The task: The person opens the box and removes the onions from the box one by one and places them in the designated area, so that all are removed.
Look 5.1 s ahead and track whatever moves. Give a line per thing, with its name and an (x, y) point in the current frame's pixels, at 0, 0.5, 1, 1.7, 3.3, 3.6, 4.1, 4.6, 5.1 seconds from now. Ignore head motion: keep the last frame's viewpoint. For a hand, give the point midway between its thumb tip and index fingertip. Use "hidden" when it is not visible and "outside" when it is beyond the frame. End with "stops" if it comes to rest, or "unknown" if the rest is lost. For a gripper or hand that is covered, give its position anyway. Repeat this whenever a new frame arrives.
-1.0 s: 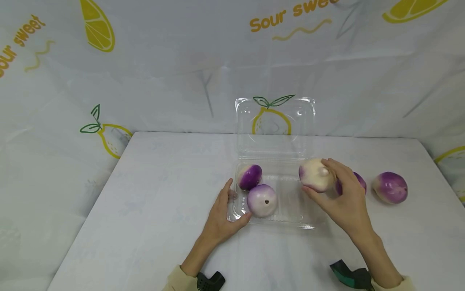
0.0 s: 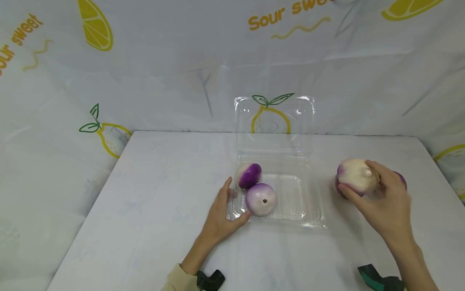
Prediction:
cream-white onion with purple edge: (357, 176) (378, 177) (416, 178) (434, 187) hidden (430, 195) stops
right hand: (362, 177) (382, 177) (422, 174) (441, 179) unknown

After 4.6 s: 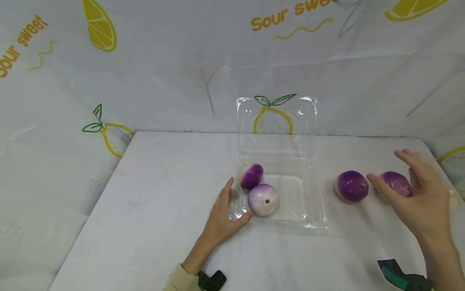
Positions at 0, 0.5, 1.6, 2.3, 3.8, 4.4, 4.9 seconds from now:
pale lilac onion: (263, 200) (263, 200) (263, 200) (262, 200) (272, 195) (284, 187) (299, 184)
right hand: (391, 168) (350, 175) (284, 194) (270, 201) (274, 197) (285, 189) (302, 185)

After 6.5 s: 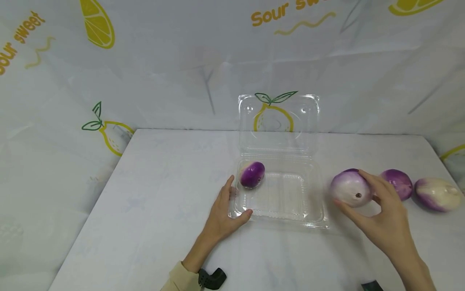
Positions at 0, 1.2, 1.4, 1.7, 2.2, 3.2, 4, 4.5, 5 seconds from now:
pale lilac onion: (352, 189) (368, 205) (367, 208) (368, 214) (370, 214) stops
right hand: (354, 189) (374, 205) (373, 208) (374, 212) (379, 212) (393, 207) (362, 194) (329, 184) (299, 178)

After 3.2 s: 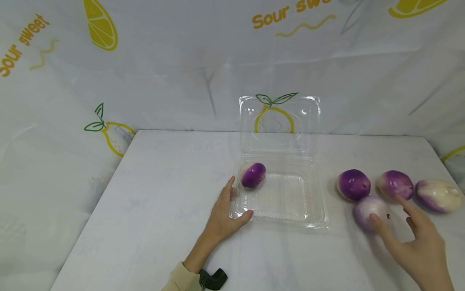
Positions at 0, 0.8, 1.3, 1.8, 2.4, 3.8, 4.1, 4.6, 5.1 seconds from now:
dark purple onion: (253, 175) (253, 175) (253, 175) (253, 175) (253, 175) (256, 181) (258, 180) (268, 178) (280, 178)
right hand: (394, 208) (362, 194) (330, 185) (300, 178) (268, 176) (256, 182) (258, 181) (268, 180) (281, 179)

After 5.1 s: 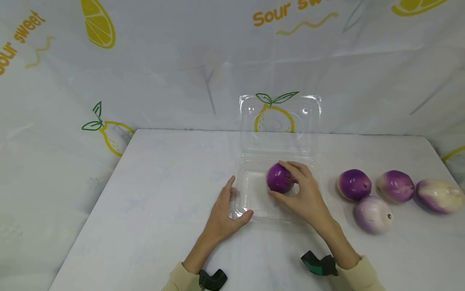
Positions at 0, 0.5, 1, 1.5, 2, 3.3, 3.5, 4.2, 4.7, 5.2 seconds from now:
dark purple onion: (280, 178) (291, 178) (301, 179) (325, 183) (355, 188) (419, 211) (418, 213) (415, 218) stops
right hand: (281, 179) (291, 178) (302, 180) (325, 184) (358, 190) (427, 208) (427, 209) (425, 213) stops

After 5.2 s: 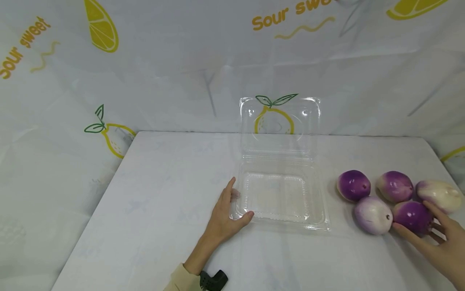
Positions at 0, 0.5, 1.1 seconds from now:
left hand: (249, 196) (246, 197) (239, 192)
right hand: (420, 214) (416, 203) (358, 198)

